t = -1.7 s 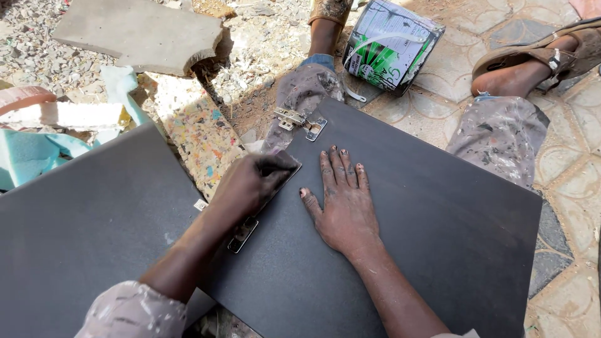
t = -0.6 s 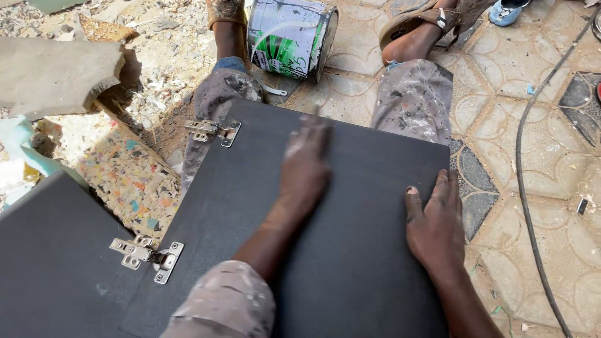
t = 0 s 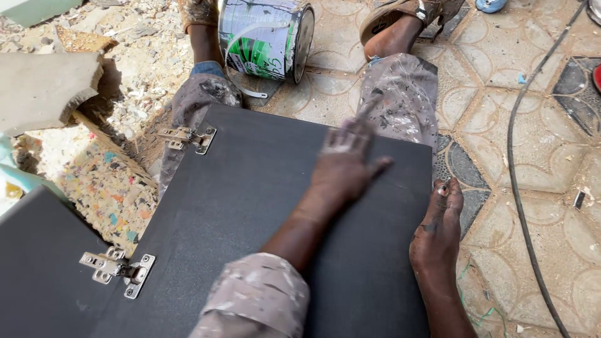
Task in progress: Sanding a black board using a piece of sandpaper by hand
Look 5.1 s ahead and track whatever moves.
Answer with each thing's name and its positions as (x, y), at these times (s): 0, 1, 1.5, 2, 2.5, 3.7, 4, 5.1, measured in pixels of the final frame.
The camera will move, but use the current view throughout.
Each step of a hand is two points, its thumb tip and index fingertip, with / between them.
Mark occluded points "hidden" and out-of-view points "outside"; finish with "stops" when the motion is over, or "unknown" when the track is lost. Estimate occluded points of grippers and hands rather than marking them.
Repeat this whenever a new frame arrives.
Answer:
small piece of sandpaper: (357, 131) (395, 163) (329, 132) (245, 120) (241, 145) (280, 228) (281, 227) (279, 220)
black board with two metal hinges: (282, 239) (289, 247) (284, 236) (289, 235) (285, 245) (290, 230) stops
left hand: (390, 161)/(372, 119) (406, 182)/(396, 142) (358, 148)/(344, 122) (261, 134)/(247, 110) (260, 157)/(243, 125) (291, 251)/(284, 212) (291, 251)/(284, 212) (297, 249)/(285, 202)
right hand: (446, 191)/(452, 180) (398, 183)/(419, 165) (476, 187)/(451, 168) (436, 184)/(442, 176) (388, 213)/(440, 184) (316, 179)/(310, 166) (316, 180)/(310, 166) (324, 192)/(334, 159)

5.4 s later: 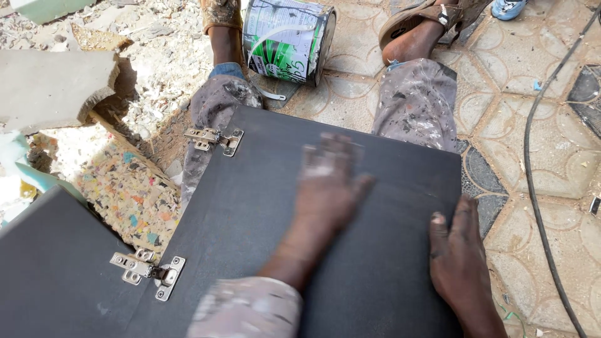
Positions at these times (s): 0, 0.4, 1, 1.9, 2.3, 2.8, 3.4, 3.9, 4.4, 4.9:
small piece of sandpaper: (336, 158) (264, 117) (270, 115) (426, 328) (316, 328) (197, 325) (227, 296) (427, 235) outside outside
black board with two metal hinges: (315, 239) (316, 235) (316, 235) (296, 274) (313, 277) (327, 255) (315, 261) (316, 255) (322, 282) (315, 276)
left hand: (369, 178)/(347, 135) (290, 121)/(270, 94) (290, 125)/(273, 96) outside/(450, 307) outside/(328, 298) outside/(218, 283) (283, 318)/(240, 262) (469, 269)/(449, 215) outside/(385, 336) outside/(317, 313)
right hand: (440, 219)/(467, 198) (478, 220)/(461, 204) (464, 229)/(468, 216) (558, 329)/(467, 276) outside/(483, 285) outside/(502, 287) outside/(490, 290) outside/(491, 296) outside/(477, 302) outside

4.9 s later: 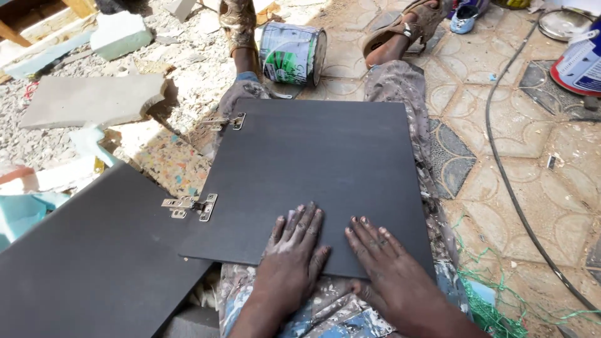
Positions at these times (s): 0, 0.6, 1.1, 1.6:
small piece of sandpaper: (299, 230) (249, 224) (223, 162) (218, 138)
left hand: (327, 248)/(318, 212) (258, 174)/(242, 157) (252, 170)/(240, 150) (244, 143)/(233, 123)
right hand: (349, 283)/(348, 233) (277, 205)/(300, 165) (263, 148)/(282, 121) (268, 147)/(285, 119)

